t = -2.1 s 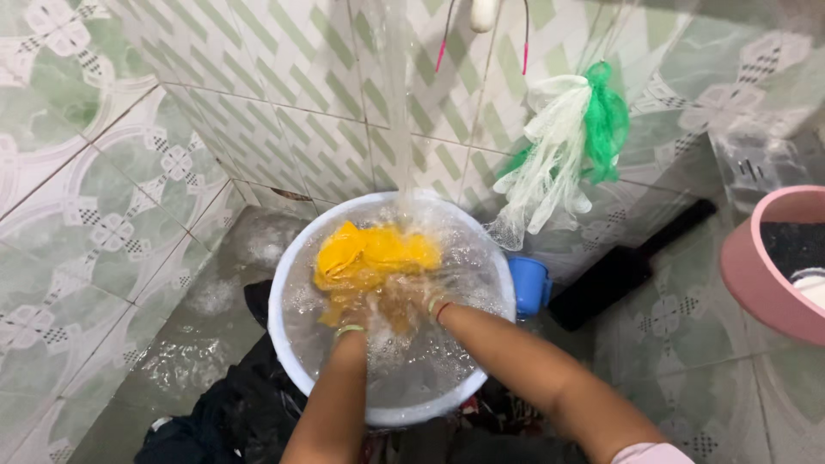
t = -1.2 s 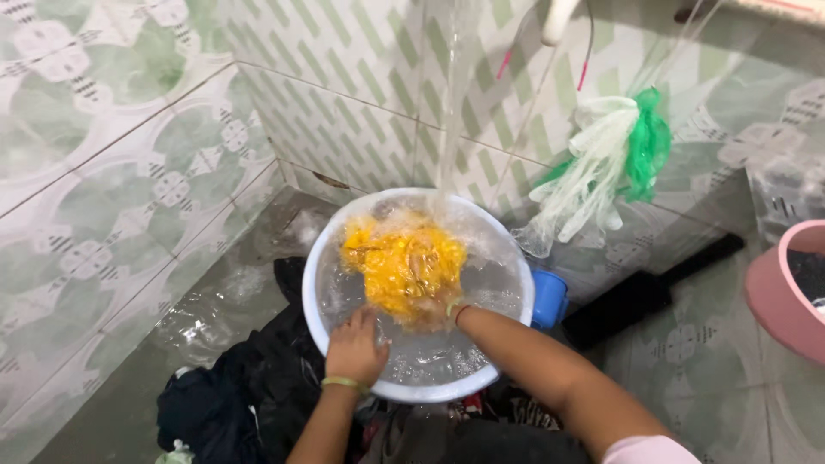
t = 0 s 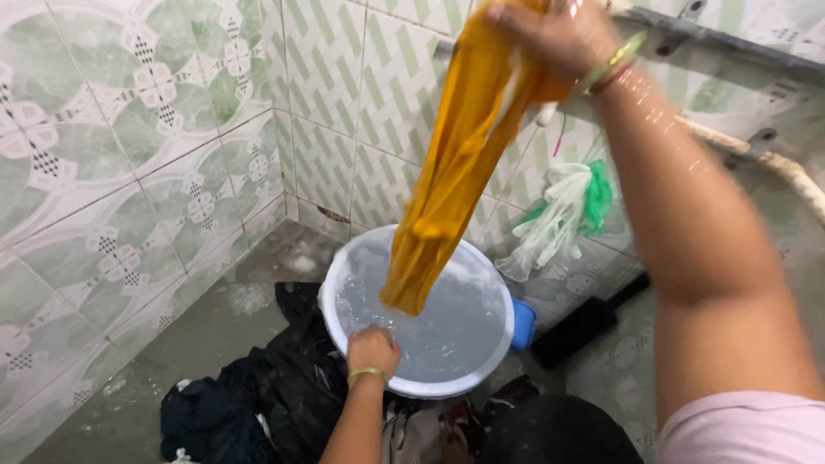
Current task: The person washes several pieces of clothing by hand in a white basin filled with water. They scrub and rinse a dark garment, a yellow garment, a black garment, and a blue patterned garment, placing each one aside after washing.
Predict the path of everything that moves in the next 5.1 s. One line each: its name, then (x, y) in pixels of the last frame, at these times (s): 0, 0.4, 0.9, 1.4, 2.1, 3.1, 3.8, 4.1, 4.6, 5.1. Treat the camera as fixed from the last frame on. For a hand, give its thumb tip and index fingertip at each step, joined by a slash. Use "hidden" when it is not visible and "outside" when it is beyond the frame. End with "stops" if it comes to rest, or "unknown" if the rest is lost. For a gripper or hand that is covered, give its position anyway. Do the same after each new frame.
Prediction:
yellow garment: (414, 294) (396, 308) (407, 320) (400, 323) (420, 307) (422, 321) (493, 148) (421, 274) (409, 305) (411, 317)
left hand: (394, 340)/(384, 340) (395, 340)/(385, 337) (396, 337)/(382, 314) (393, 347)/(390, 333) (396, 347)/(387, 342) (399, 342)/(387, 331) (397, 341)/(389, 332) (396, 340)/(388, 332) (389, 338)/(382, 325) (416, 333)/(410, 322)

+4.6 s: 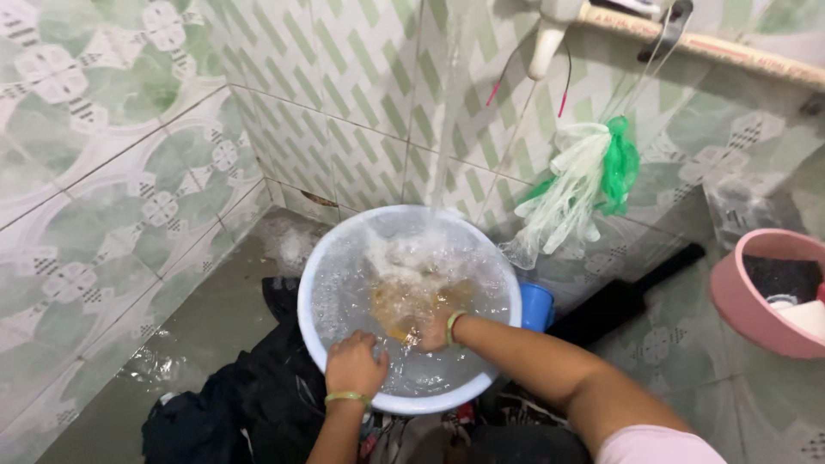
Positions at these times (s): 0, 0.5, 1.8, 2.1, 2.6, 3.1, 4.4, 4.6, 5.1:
yellow garment: (410, 307) (415, 319) (413, 323) (395, 288) (415, 159) (371, 290) (172, 391) (182, 379) outside
left hand: (384, 356)/(375, 340) (420, 337)/(414, 323) (422, 328)/(415, 319) (407, 223)/(374, 224) (468, 60)/(408, 69) (399, 346)/(395, 348) outside (54, 446)/(9, 438) outside/(94, 447)
right hand: (412, 339)/(411, 329) (420, 334)/(421, 318) (432, 298)/(432, 284) (438, 284)/(439, 268) (437, 278)/(442, 266) (408, 326)/(403, 306) (252, 322)/(242, 313) (164, 325)/(152, 326) outside/(105, 447)

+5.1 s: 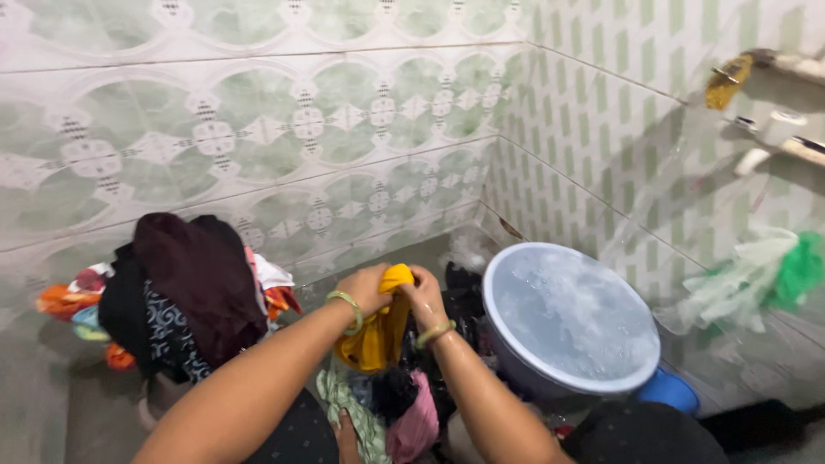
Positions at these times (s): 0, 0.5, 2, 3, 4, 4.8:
yellow garment: (378, 325) (329, 290) (222, 269) (242, 272) stops
black garment with white drawstring: (391, 391) (391, 391) (391, 391) (391, 391) (427, 327) (487, 287)
left hand: (394, 297)/(389, 269) (333, 259)/(322, 243) (208, 274)/(198, 251) (414, 394)/(403, 368) (443, 315)/(439, 308) (437, 378)/(383, 333)
right hand: (399, 282)/(395, 270) (343, 348)/(370, 302) (505, 308)/(495, 282) (525, 309)/(522, 290) (451, 357)/(445, 294) (529, 231)/(542, 214)

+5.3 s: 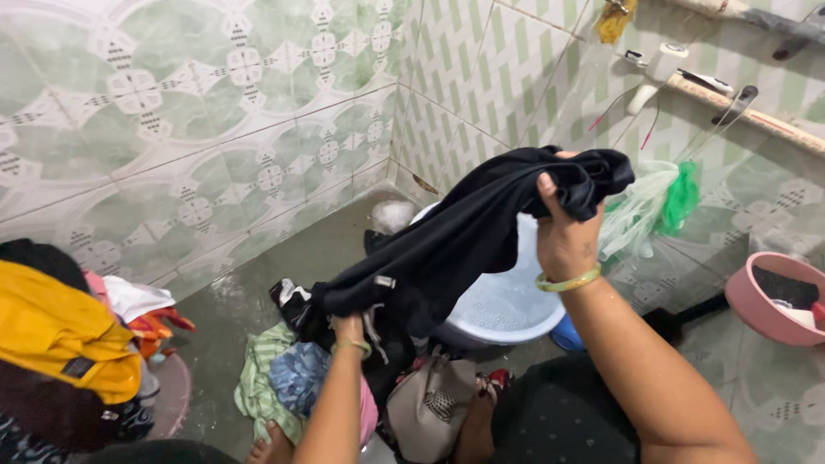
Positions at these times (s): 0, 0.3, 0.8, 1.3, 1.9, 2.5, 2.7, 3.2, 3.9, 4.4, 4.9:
black garment with white drawstring: (451, 245) (475, 249) (468, 259) (461, 291) (474, 277) (459, 306) (462, 300) (465, 293) (468, 294) (458, 309) (463, 308)
left hand: (353, 287)/(347, 278) (421, 230)/(412, 214) (465, 276)/(475, 237) (468, 310)/(468, 295) (463, 247)/(459, 235) (468, 308)/(462, 304) (476, 292)/(470, 292) (464, 251)/(455, 249) (451, 250)/(441, 249) (454, 275)/(450, 269) (454, 280)/(452, 264)
right hand: (538, 185)/(560, 160) (529, 202)/(563, 164) (490, 295)/(494, 259) (475, 311)/(473, 301) (496, 283)/(508, 263) (467, 307)/(473, 298) (483, 274)/(484, 268) (478, 294)/(483, 270) (496, 258)/(489, 245) (480, 296)/(486, 283) (483, 272)/(497, 272)

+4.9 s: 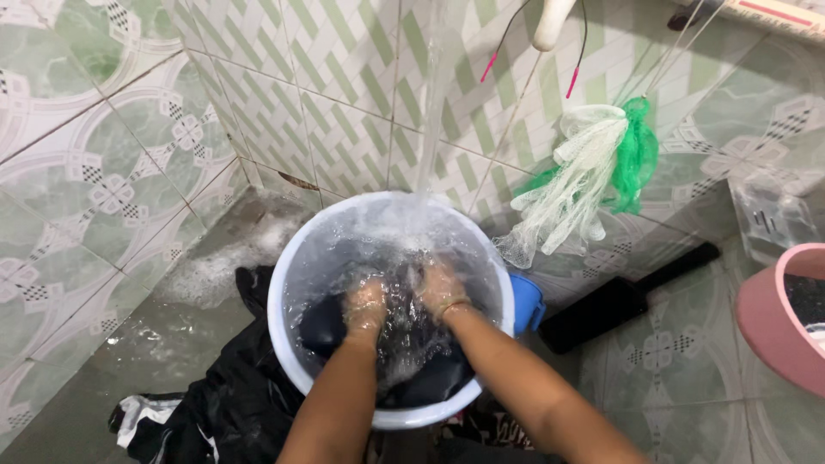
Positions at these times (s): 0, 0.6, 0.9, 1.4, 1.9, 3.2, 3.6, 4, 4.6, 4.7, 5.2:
black garment with white drawstring: (400, 335) (402, 337) (402, 322) (406, 287) (403, 324) (399, 324) (401, 323) (397, 318) (400, 309) (403, 314) (394, 311)
left hand: (380, 302)/(374, 279) (367, 297)/(366, 281) (362, 265)/(369, 266) (298, 281)/(308, 222) (379, 357)/(381, 303) (379, 294)/(374, 282) (365, 284)/(365, 272) (356, 276)/(356, 269) (358, 283)/(361, 270) (361, 291)/(361, 279) (315, 257)/(315, 243)
right hand: (413, 282)/(432, 274) (432, 301)/(432, 282) (455, 266)/(456, 244) (509, 251)/(511, 231) (436, 326)/(408, 298) (414, 309)/(416, 290) (406, 274)/(407, 259) (415, 280)/(418, 260) (426, 271)/(426, 250) (429, 282)/(428, 260) (447, 272)/(446, 241)

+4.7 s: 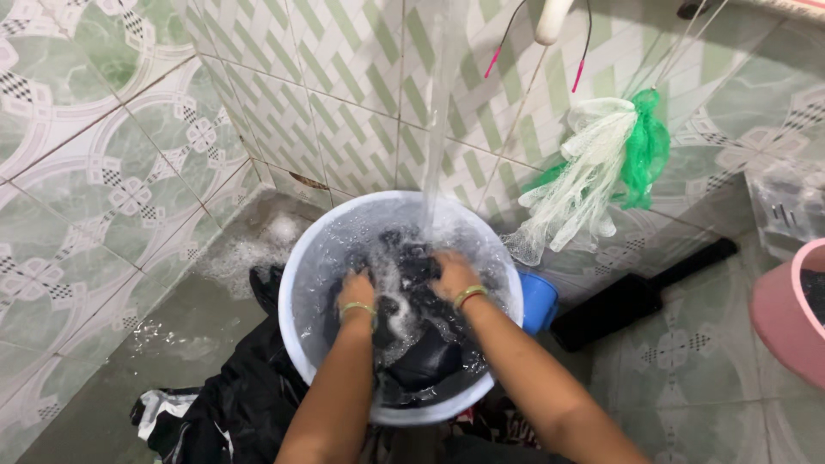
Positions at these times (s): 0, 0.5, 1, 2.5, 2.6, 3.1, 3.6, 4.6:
black garment with white drawstring: (410, 312) (399, 309) (394, 268) (402, 301) (403, 303) (391, 313) (400, 301) (401, 307)
left hand: (368, 289)/(368, 278) (321, 256)/(320, 242) (301, 243)/(306, 205) (386, 287)/(375, 255) (391, 296)/(383, 268) (390, 304)/(387, 278) (376, 280)/(369, 272) (375, 290)/(367, 283)
right hand: (435, 280)/(434, 258) (453, 270)/(451, 238) (489, 241)/(497, 196) (429, 276)/(431, 245) (428, 286)/(429, 258) (404, 305)/(394, 292) (425, 282)/(425, 247) (429, 279)/(422, 262)

